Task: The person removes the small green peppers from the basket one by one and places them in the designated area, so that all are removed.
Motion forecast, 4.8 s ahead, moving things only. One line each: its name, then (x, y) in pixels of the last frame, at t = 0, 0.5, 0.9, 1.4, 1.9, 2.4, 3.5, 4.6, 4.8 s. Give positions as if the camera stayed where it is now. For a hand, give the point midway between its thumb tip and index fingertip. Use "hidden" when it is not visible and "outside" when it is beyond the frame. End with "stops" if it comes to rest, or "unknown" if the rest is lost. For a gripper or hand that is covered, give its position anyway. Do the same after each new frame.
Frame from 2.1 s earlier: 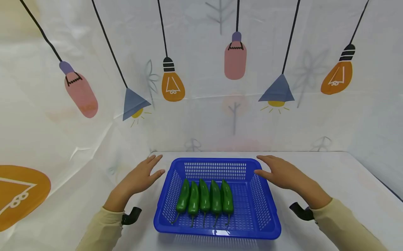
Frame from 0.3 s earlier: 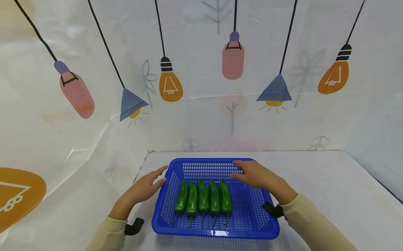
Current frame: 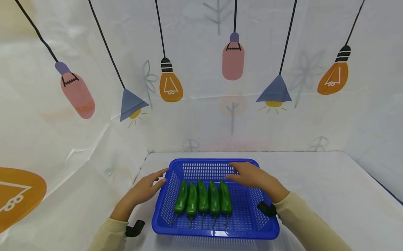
right hand: (228, 174) (226, 175) (225, 177) (223, 177) (224, 179) (225, 185) (224, 190) (224, 185) (226, 183)

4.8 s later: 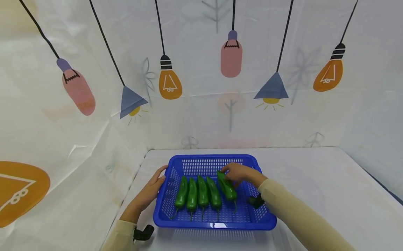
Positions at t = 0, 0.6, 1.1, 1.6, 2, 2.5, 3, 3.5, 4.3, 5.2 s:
small green pepper: (227, 188) (234, 182) (241, 179) (247, 176) (254, 175) (263, 175) (269, 175) (278, 179) (280, 192) (278, 198)
right hand: (224, 179) (230, 172) (237, 168) (243, 165) (250, 164) (260, 163) (268, 164) (279, 169) (281, 183) (278, 188)

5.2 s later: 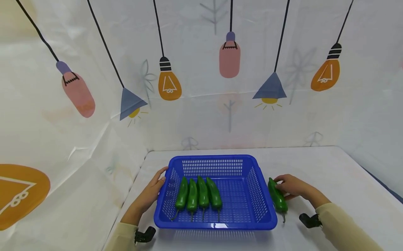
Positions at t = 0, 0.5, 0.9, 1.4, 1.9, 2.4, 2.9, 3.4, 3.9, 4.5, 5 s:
right hand: (278, 187) (277, 182) (274, 173) (269, 167) (263, 162) (255, 156) (245, 153) (236, 153) (227, 156) (220, 165) (216, 172)

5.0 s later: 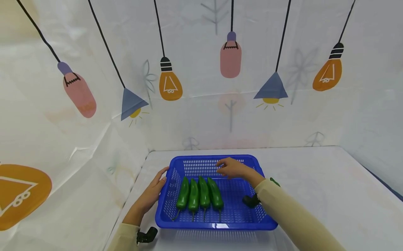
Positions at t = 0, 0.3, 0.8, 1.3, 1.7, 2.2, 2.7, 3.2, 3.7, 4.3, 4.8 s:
small green pepper: (216, 195) (216, 195) (216, 195) (216, 195) (216, 195) (217, 194) (220, 189) (223, 188) (227, 183) (233, 181) (237, 179)
right hand: (217, 172) (215, 176) (215, 183) (214, 185) (214, 187) (215, 185) (218, 181) (219, 179) (224, 175) (229, 171) (233, 169)

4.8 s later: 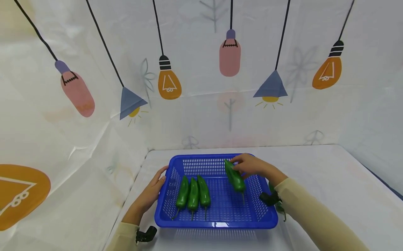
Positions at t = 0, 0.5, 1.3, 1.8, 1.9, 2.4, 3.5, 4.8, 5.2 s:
small green pepper: (236, 178) (241, 175) (251, 174) (256, 173) (258, 173) (265, 172) (280, 177) (290, 187) (292, 190)
right hand: (232, 168) (238, 165) (249, 162) (254, 162) (257, 162) (263, 161) (280, 168) (293, 178) (294, 182)

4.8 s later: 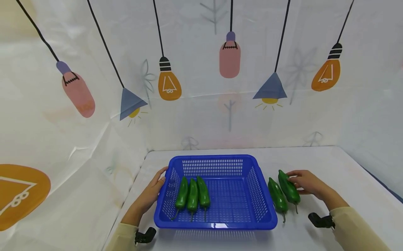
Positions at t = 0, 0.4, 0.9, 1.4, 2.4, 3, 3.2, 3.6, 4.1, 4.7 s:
right hand: (292, 179) (293, 183) (292, 186) (293, 187) (284, 173) (275, 164) (274, 163) (268, 159) (259, 155) (251, 152)

